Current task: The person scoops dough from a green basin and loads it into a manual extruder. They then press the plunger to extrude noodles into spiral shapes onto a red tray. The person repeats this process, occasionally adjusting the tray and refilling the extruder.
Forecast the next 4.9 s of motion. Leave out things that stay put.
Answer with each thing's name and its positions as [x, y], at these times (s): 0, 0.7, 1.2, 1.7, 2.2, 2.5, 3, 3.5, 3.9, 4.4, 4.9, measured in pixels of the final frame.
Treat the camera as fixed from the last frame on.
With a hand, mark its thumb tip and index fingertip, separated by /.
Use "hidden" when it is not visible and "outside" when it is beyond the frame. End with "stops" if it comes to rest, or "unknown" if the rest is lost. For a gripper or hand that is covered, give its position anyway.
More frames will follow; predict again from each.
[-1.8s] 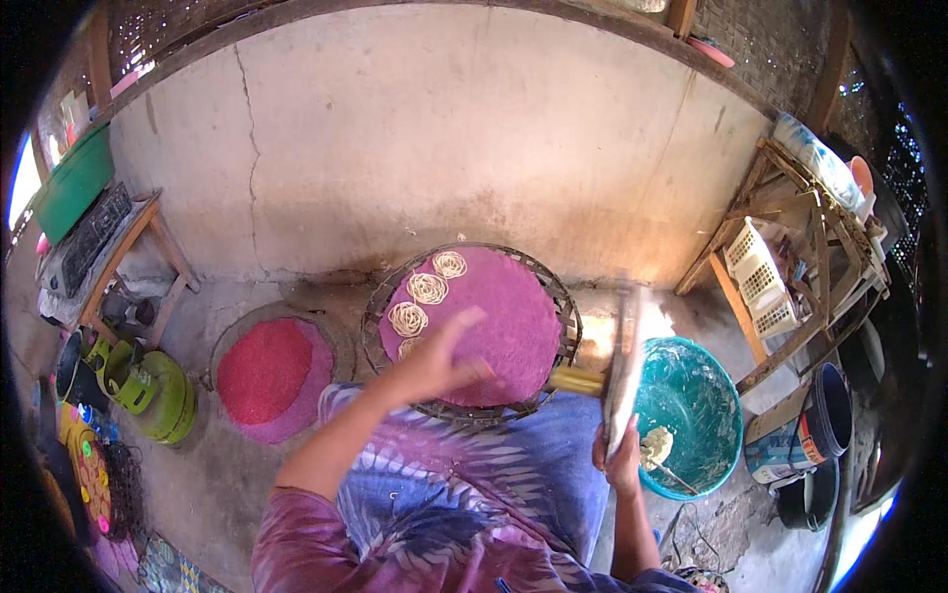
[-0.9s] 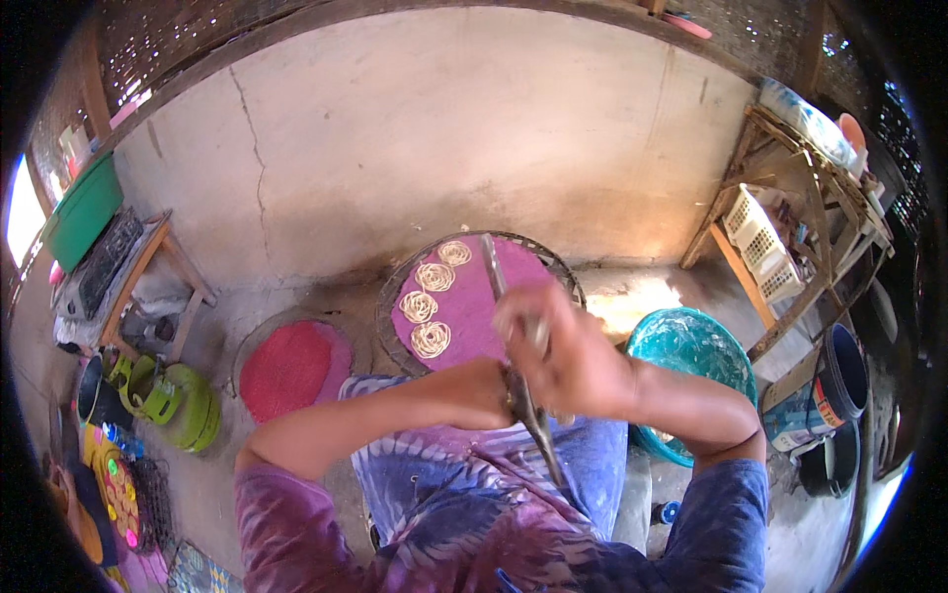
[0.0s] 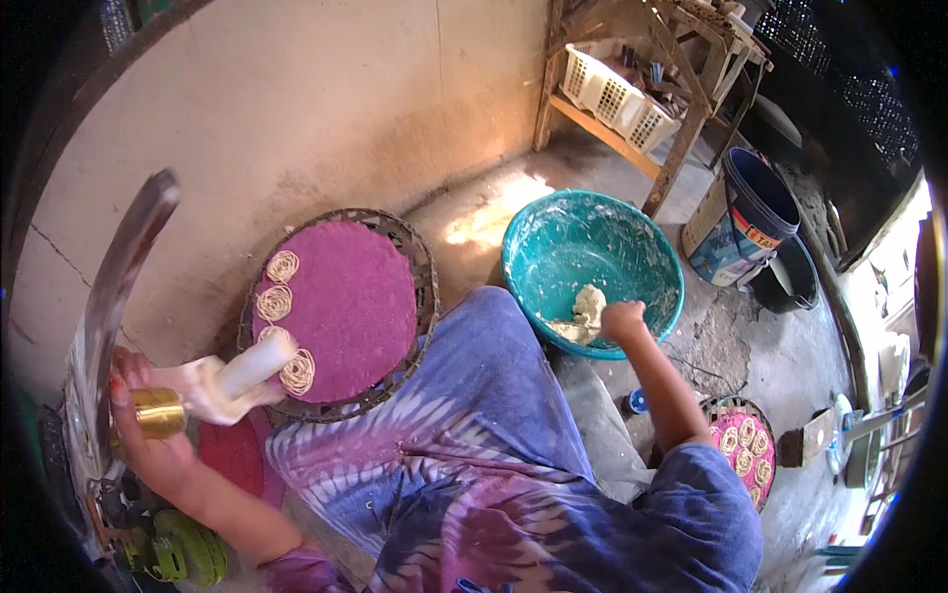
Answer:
dark wooden extruder body with brass barrel: [118, 408] [217, 348] [203, 374] [315, 330] [329, 309] [242, 307] [244, 311] [188, 359] [228, 380] [362, 406] [359, 402]
pale wooden plunger: [222, 382] hidden hidden [215, 361] [218, 412] [209, 429] [209, 466] [231, 443] [389, 436] [414, 334] [366, 344]
wooden dough spatula: [590, 328] [602, 290] [582, 330] [567, 275] [347, 311] [319, 313] [305, 316] [541, 271] [606, 347] stops
left hand: [117, 388]/[111, 343] [241, 342]/[199, 301] [227, 367]/[190, 331] [328, 344]/[290, 304] [344, 308]/[319, 298] [265, 306]/[240, 287] [245, 308]/[228, 295] [212, 357]/[180, 333] [230, 374]/[241, 369] [386, 417]/[365, 382] [397, 433]/[372, 367]
right hand: [598, 327]/[610, 322] [626, 296]/[627, 293] [603, 338]/[597, 334] [616, 283]/[597, 272] [435, 306]/[386, 282] [461, 286]/[384, 255] [409, 349]/[367, 305] [580, 301]/[570, 291] [467, 366]/[420, 404] [436, 395]/[418, 303] [438, 373]/[424, 378]

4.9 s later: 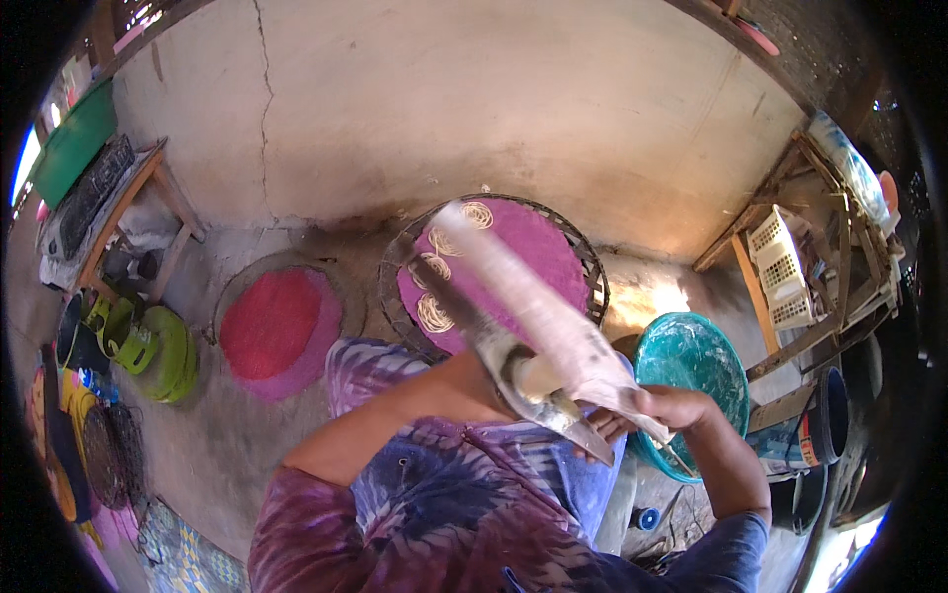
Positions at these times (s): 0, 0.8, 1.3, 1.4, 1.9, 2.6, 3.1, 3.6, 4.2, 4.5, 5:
dark wooden extruder body with brass barrel: [515, 378] [492, 300] [499, 312] [515, 312] [504, 307] [541, 300] [567, 302] [565, 315] [554, 307] [527, 273] [528, 265]
pale wooden plunger: [560, 338] [509, 264] [516, 280] [532, 282] [520, 280] [558, 270] [578, 275] [582, 295] [560, 276] [541, 251] [534, 240]
left hand: [531, 424]/[548, 358] [389, 188]/[414, 185] [394, 196]/[420, 199] [409, 202]/[433, 207] [392, 215]/[405, 221] [423, 190]/[470, 193] [452, 190]/[484, 197] [470, 204]/[490, 218] [430, 183]/[445, 198] [419, 173]/[450, 179] [418, 174]/[440, 180]
right hand: [625, 398]/[569, 393] [561, 289]/[553, 332] [572, 303]/[567, 349] [585, 301]/[576, 347] [560, 292]/[513, 311] [608, 281]/[587, 323] [616, 288]/[617, 341] [641, 297]/[613, 342] [566, 327]/[557, 331] [588, 264]/[571, 288] [574, 249]/[579, 293]

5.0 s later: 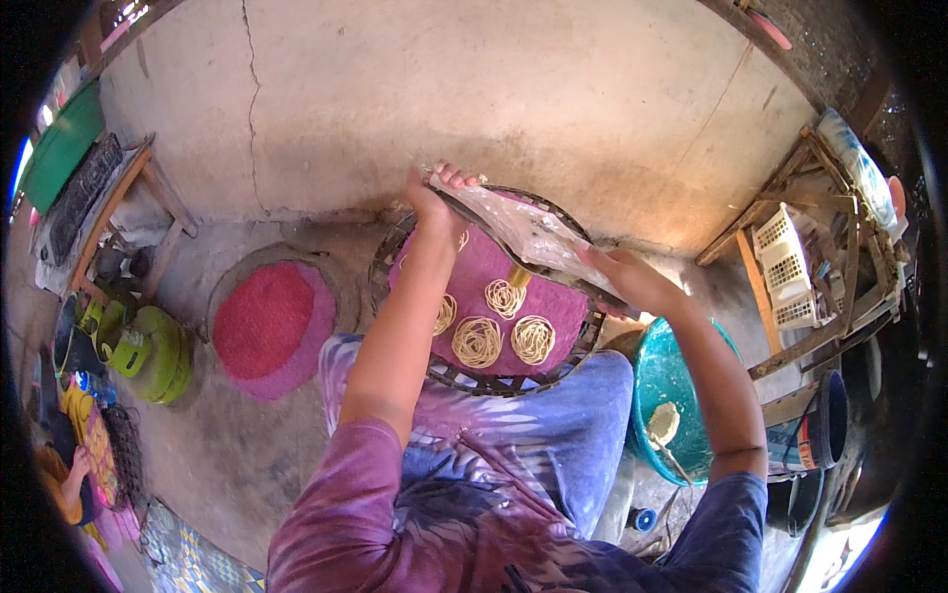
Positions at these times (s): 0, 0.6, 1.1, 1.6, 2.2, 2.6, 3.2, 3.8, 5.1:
dark wooden extruder body with brass barrel: [526, 264] [529, 285] [510, 272] [475, 249] [475, 255] [486, 254] [509, 238] [629, 348] [406, 406]
pale wooden plunger: [533, 237] [537, 259] [511, 240] [477, 218] [477, 231] [500, 225] [533, 217] [655, 334] [475, 405]
left hand: [410, 166]/[433, 172] [426, 175]/[434, 190] [383, 166]/[391, 182] [365, 161]/[385, 169] [372, 165]/[379, 174] [426, 178]/[448, 182] [467, 227]/[469, 231] [378, 305]/[330, 290] [499, 438]/[512, 408]
right hand: [576, 249]/[580, 294] [608, 242]/[556, 279] [535, 271]/[516, 283] [514, 227]/[525, 260] [517, 235]/[531, 266] [542, 240]/[545, 267] [569, 245]/[555, 272] [650, 371]/[612, 367] [541, 425]/[529, 399]

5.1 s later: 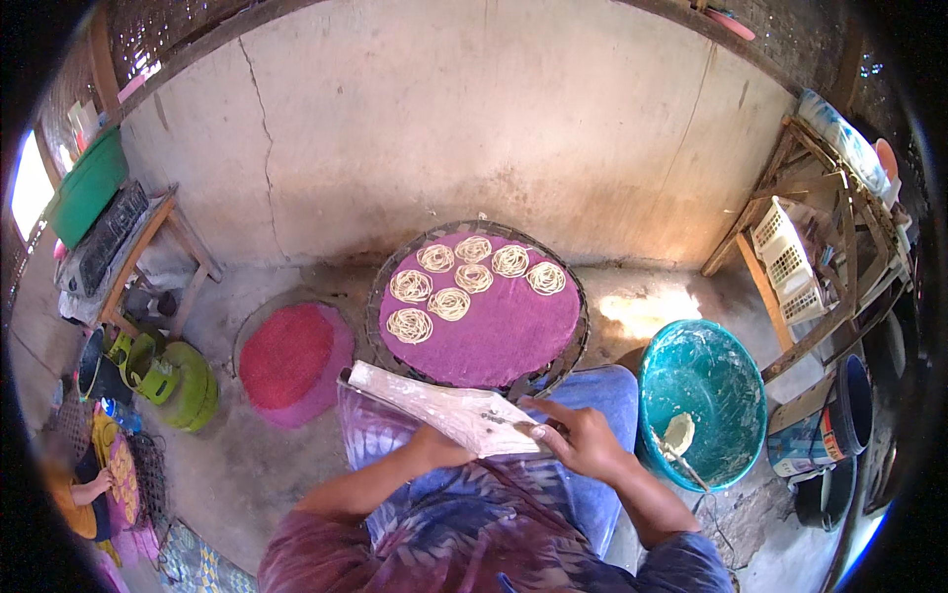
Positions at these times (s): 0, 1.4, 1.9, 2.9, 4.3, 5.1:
dark wooden extruder body with brass barrel: [415, 423] [284, 369] [588, 380] [555, 345] [463, 326] [419, 358]
pale wooden plunger: [477, 418] [483, 365] [653, 412] [612, 393] hidden [298, 395]
wooden dough spatula: [687, 467] [687, 467] [681, 440] [673, 419] [710, 408] [457, 419]
left hand: [503, 449]/[514, 421] [331, 364]/[339, 360] [616, 399]/[609, 353] [588, 351]/[578, 348] [471, 357]/[464, 280] [421, 367]/[395, 332]
right hand: [539, 433]/[530, 412] [564, 381]/[537, 403] [694, 451]/[695, 452] [686, 434]/[683, 436] [734, 434]/[717, 423] [518, 407]/[485, 377]

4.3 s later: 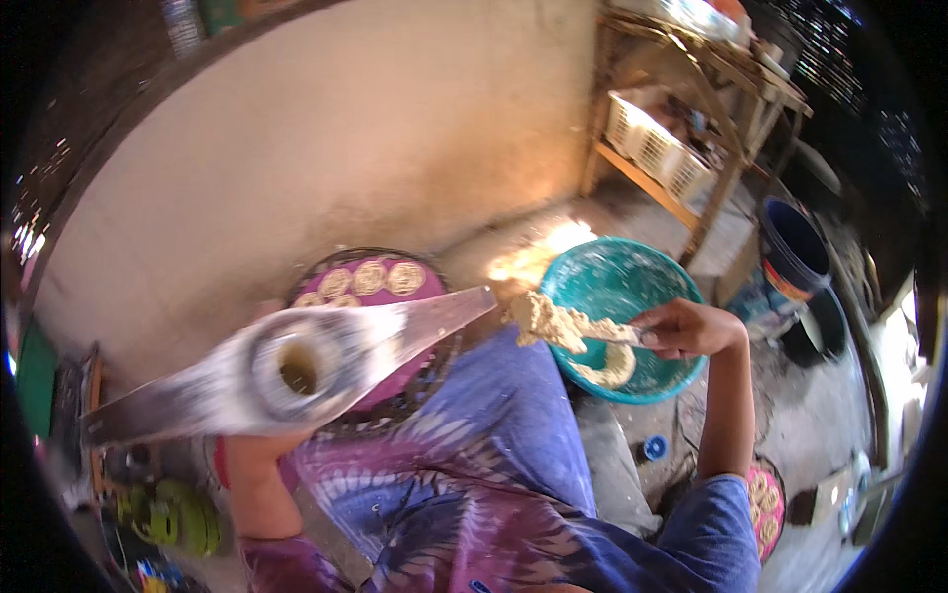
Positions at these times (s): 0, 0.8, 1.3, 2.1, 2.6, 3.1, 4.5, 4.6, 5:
dark wooden extruder body with brass barrel: [296, 366] [306, 402] [308, 408] [274, 403] [276, 390] [195, 445] [421, 466] [427, 473] [428, 511]
pale wooden plunger: hidden [239, 473] [246, 471] [253, 502] [258, 491] [263, 480] [396, 427] [405, 435] [451, 480]
wooden dough spatula: [595, 331] [261, 463] [248, 451] [281, 422] [314, 389] [579, 314] [634, 383] stops
left hand: [315, 388]/[280, 330] [313, 410]/[278, 390] [320, 416]/[285, 390] [299, 405]/[273, 391] [282, 391]/[264, 381] [223, 438]/[189, 421] [449, 488]/[455, 443] [457, 494]/[459, 447] [446, 512]/[454, 478]
right hand: [643, 343]/[623, 338] [366, 416]/[327, 401] [361, 407]/[321, 394] [399, 384]/[352, 373] [410, 407]/[366, 374] [615, 339]/[611, 327] [444, 482]/[410, 386] [453, 480]/[431, 393] [672, 410]/[629, 404]

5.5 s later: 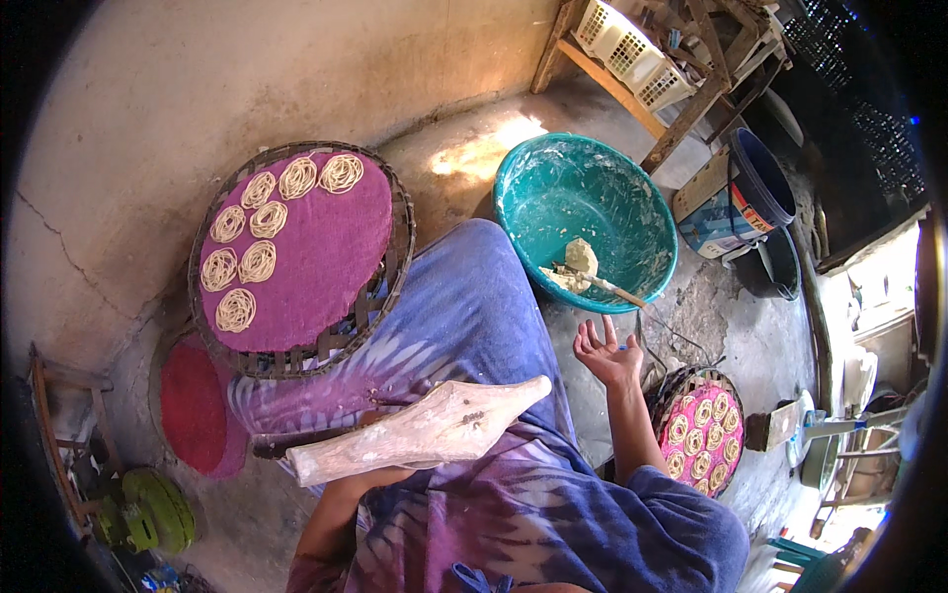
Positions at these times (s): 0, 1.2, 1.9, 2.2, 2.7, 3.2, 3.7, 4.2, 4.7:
dark wooden extruder body with brass barrel: hidden [264, 272] [242, 278] [272, 285] [294, 279] [258, 265] [306, 251] [326, 249] [340, 243]
pale wooden plunger: hidden [270, 207] [236, 231] [264, 243] [286, 241] [258, 221] [299, 207] [320, 209] [331, 208]
right hand: [634, 337]/[602, 314] [302, 202]/[327, 279] [256, 236]/[285, 250] [312, 246]/[351, 284] [331, 215]/[303, 275] [316, 185]/[338, 240] [331, 188]/[392, 251] [362, 197]/[415, 240] [368, 206]/[343, 253]

